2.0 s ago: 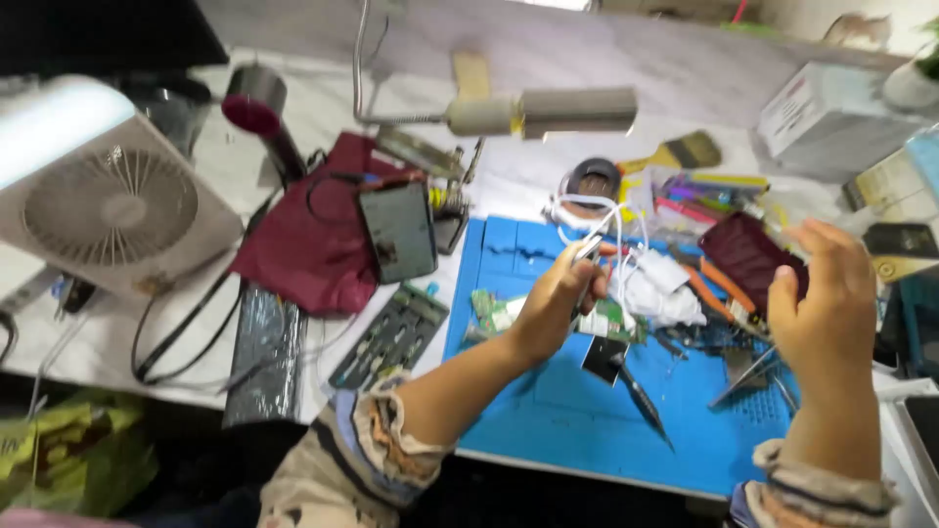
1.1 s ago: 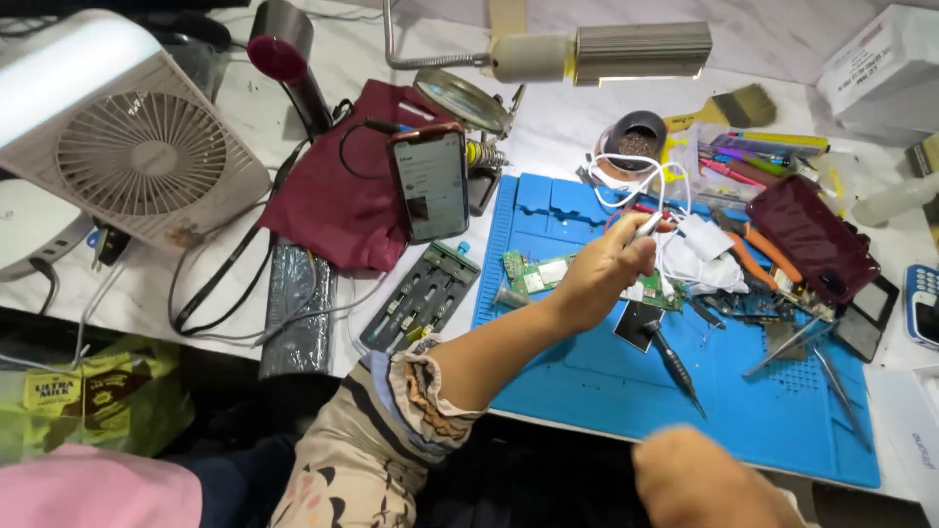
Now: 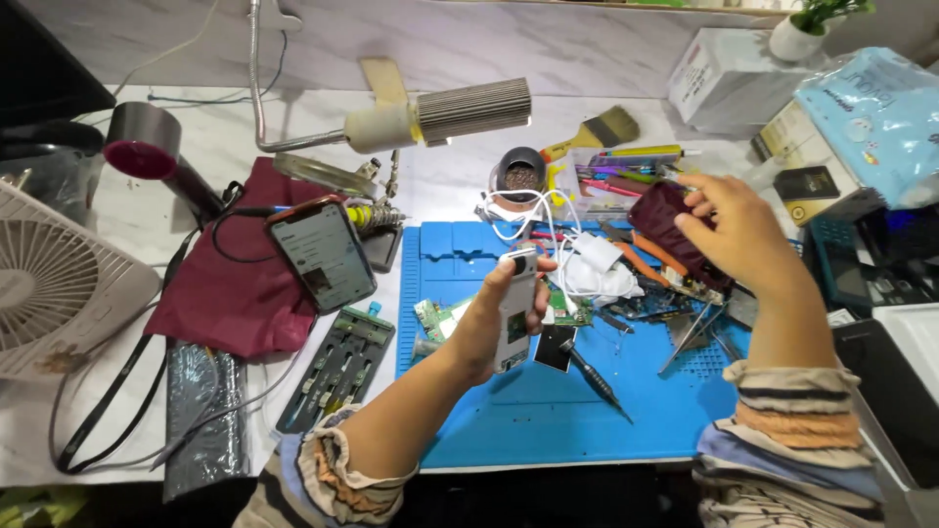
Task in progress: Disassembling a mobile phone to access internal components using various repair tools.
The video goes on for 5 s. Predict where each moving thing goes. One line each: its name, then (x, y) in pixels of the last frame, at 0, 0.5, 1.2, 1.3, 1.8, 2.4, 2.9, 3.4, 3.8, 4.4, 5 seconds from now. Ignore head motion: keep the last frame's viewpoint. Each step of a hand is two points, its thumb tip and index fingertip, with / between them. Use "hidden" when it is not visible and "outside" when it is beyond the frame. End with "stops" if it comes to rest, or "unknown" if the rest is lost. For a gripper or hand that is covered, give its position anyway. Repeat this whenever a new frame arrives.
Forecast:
white keypad phone: (515, 309) (506, 288) (498, 284) (499, 285) (500, 287) (495, 288) (497, 291) (502, 301) (500, 297) (500, 295) (493, 287)
maroon phone case: (668, 223) (711, 195) (753, 262) (760, 265) (747, 272) stops
left hand: (510, 262)/(554, 269) (489, 241)/(535, 242) (477, 239)/(522, 240) (480, 239)/(524, 241) (484, 242)/(524, 244) (473, 245)/(520, 241) (484, 244)/(526, 248) (498, 255)/(533, 260) (490, 253)/(530, 255) (491, 251)/(532, 254) (475, 243)/(519, 243)
right hand: (684, 221)/(677, 181) (715, 225)/(715, 216) (762, 294)/(770, 259) (781, 320)/(794, 283) (676, 283)/(660, 248) (623, 270)/(610, 236) (690, 463)/(703, 448) (524, 469)/(427, 434) (626, 284)/(608, 265) (639, 276)/(629, 240) (666, 253)/(652, 244)

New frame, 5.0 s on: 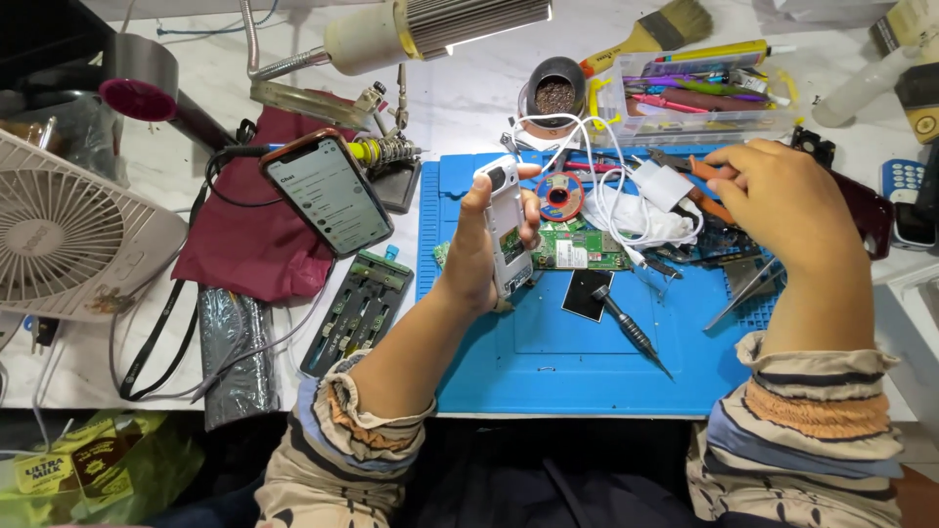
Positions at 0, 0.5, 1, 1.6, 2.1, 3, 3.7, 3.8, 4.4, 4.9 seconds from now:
white keypad phone: (506, 227) (504, 231) (506, 233) (510, 235) (508, 235) (509, 236) (514, 238) (512, 236) (534, 218) (529, 212)
orange-handled cutting pliers: (704, 186) (704, 186) (704, 186) (704, 186) (704, 186) (704, 186) (698, 179) (698, 174) (866, 81) (808, 121)
left hand: (482, 176)/(538, 175) (485, 182)/(535, 177) (485, 187)/(535, 181) (495, 185)/(540, 185) (490, 188)/(539, 184) (495, 188)/(540, 187) (487, 182)/(550, 185) (488, 182)/(547, 183) (521, 195)/(518, 172) (514, 189)/(510, 176)
right hand: (727, 181)/(710, 171) (656, 185)/(671, 107) (637, 290)/(625, 264) (647, 254)/(769, 201) (741, 171)/(758, 114) (692, 179)/(706, 107) (710, 170)/(710, 181) (722, 168)/(728, 167) (914, 112)/(865, 124) (899, 105)/(825, 132)

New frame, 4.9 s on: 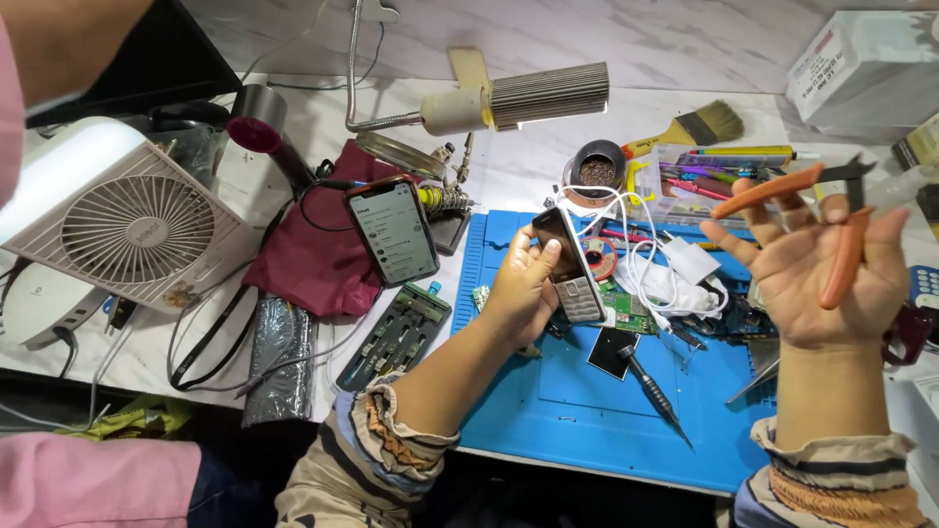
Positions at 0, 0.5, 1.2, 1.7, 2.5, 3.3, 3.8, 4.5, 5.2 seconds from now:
maroon phone case: (907, 334) (907, 334) (907, 334) (907, 334) (907, 334) (907, 334) (836, 287) outside outside
orange-handled cutting pliers: (822, 213) (812, 221) (723, 246) (723, 255) stops
black precision screwdriver: (656, 396) (656, 396) (656, 396) (656, 396) (656, 396) (655, 382) (666, 359) stops
left hand: (557, 243)/(554, 232) (555, 240)/(553, 225) (558, 247)/(537, 213) (559, 251)/(543, 216) (554, 241)/(539, 217) (570, 254)/(561, 228) (576, 257)/(563, 237) (574, 254)/(565, 228) (542, 238)/(554, 221)
right hand: (899, 208)/(837, 224) (792, 214)/(810, 228) (710, 262)/(742, 214) (876, 211)/(889, 204) (725, 388)/(719, 339) (669, 396)/(660, 373) (873, 350)/(881, 322) outside outside

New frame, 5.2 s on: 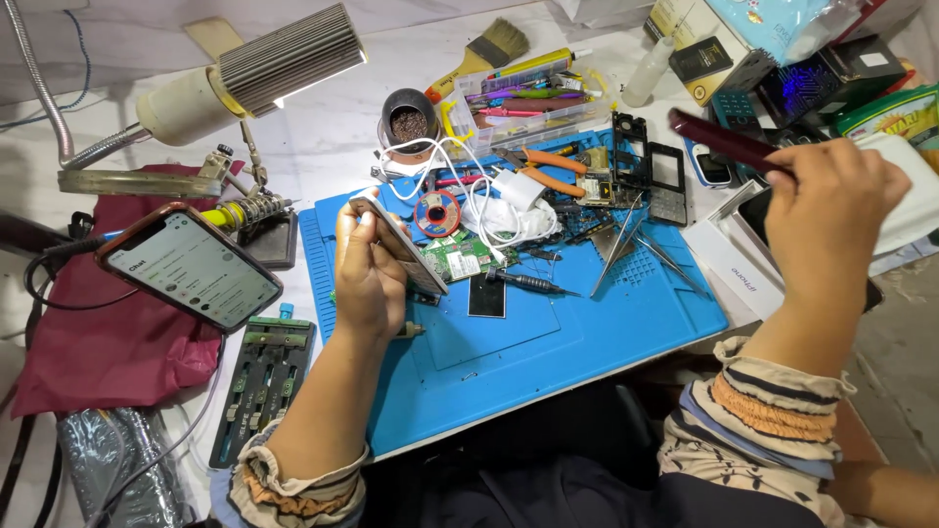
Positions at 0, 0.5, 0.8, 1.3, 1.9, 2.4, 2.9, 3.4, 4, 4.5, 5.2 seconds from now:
white keypad phone: (401, 246) (398, 251) (400, 253) (384, 244) (355, 235) (353, 234) (361, 227) (468, 269) (520, 331) (519, 335) (500, 318)
maroon phone case: (726, 142) (648, 174) stops
white charger with cable: (516, 189) (516, 189) (516, 189) (490, 200) (569, 92) (600, 90) (519, 171) (529, 197) (502, 179) (483, 181) (499, 207)
crumpled white tissue: (518, 220) (518, 220) (518, 220) (486, 225) (530, 171) (558, 162) (543, 225) (556, 221) stops
left hand: (365, 219)/(372, 195) (358, 221)/(365, 205) (361, 223)/(371, 202) (337, 221)/(345, 196) (305, 220)/(310, 192) (310, 222)/(308, 193) (333, 219)/(327, 203) (445, 254)/(445, 223) (513, 306)/(526, 278) (516, 311)/(529, 284) (496, 292)/(503, 267)
right hand: (777, 173)/(777, 161) (598, 217)/(592, 202) (552, 242)/(526, 212) (497, 229)/(493, 188) (573, 112)/(574, 79) (587, 108)/(609, 74) (547, 177)/(518, 157) (545, 237)/(516, 180) (522, 193)/(496, 162) (502, 197)/(484, 172) (667, 144)/(650, 103)

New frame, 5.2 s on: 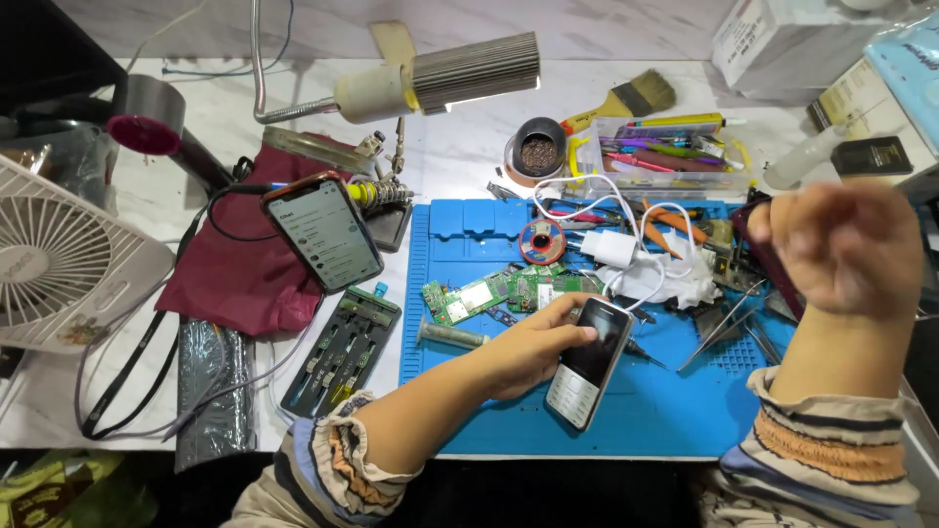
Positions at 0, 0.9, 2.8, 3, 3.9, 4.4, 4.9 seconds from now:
white keypad phone: (588, 362) (553, 317) (543, 294) (546, 297) (512, 294) (551, 313) (543, 304)
maroon phone case: (766, 257) (766, 257) (766, 257) (766, 257) (810, 224) (823, 268) (823, 268)
silver glue tube: hidden (660, 107) (664, 169) stops
left hand: (594, 335)/(604, 312) (551, 285)/(558, 261) (537, 270)/(538, 251) (540, 270)/(539, 251) (543, 274)/(527, 213) (568, 308)/(582, 250) (537, 290)/(564, 243)
right hand: (843, 242)/(837, 196) (695, 169)/(701, 123) unknown

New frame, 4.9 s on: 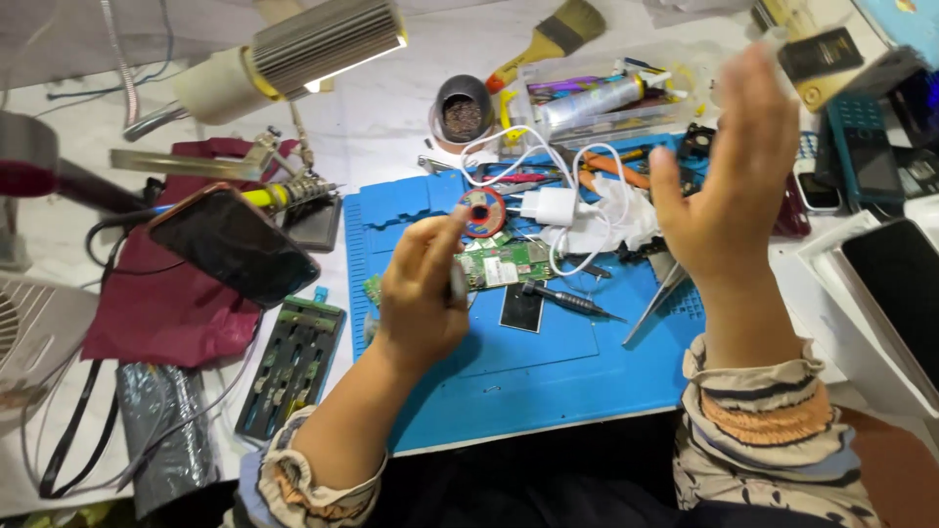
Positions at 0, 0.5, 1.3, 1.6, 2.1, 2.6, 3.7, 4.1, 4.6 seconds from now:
white keypad phone: (456, 279) (494, 218) (446, 247) (441, 241) (542, 169) (511, 175) (457, 201) (466, 207) (465, 205)
left hand: (452, 265)/(464, 210) (470, 231)/(503, 181) (425, 202)/(430, 156) (406, 187)/(426, 154) (494, 216)/(503, 213) (455, 196)/(478, 206) (457, 197)/(447, 157) (470, 214)/(444, 154) (470, 213)/(441, 156)
right hand: (651, 147)/(722, 71) (550, 222)/(562, 214) (484, 299)/(491, 251) (467, 311)/(479, 272) (584, 118)/(595, 113) (554, 147)/(549, 146) (491, 257)/(480, 227) (497, 248)/(481, 212) (502, 245)/(479, 214)

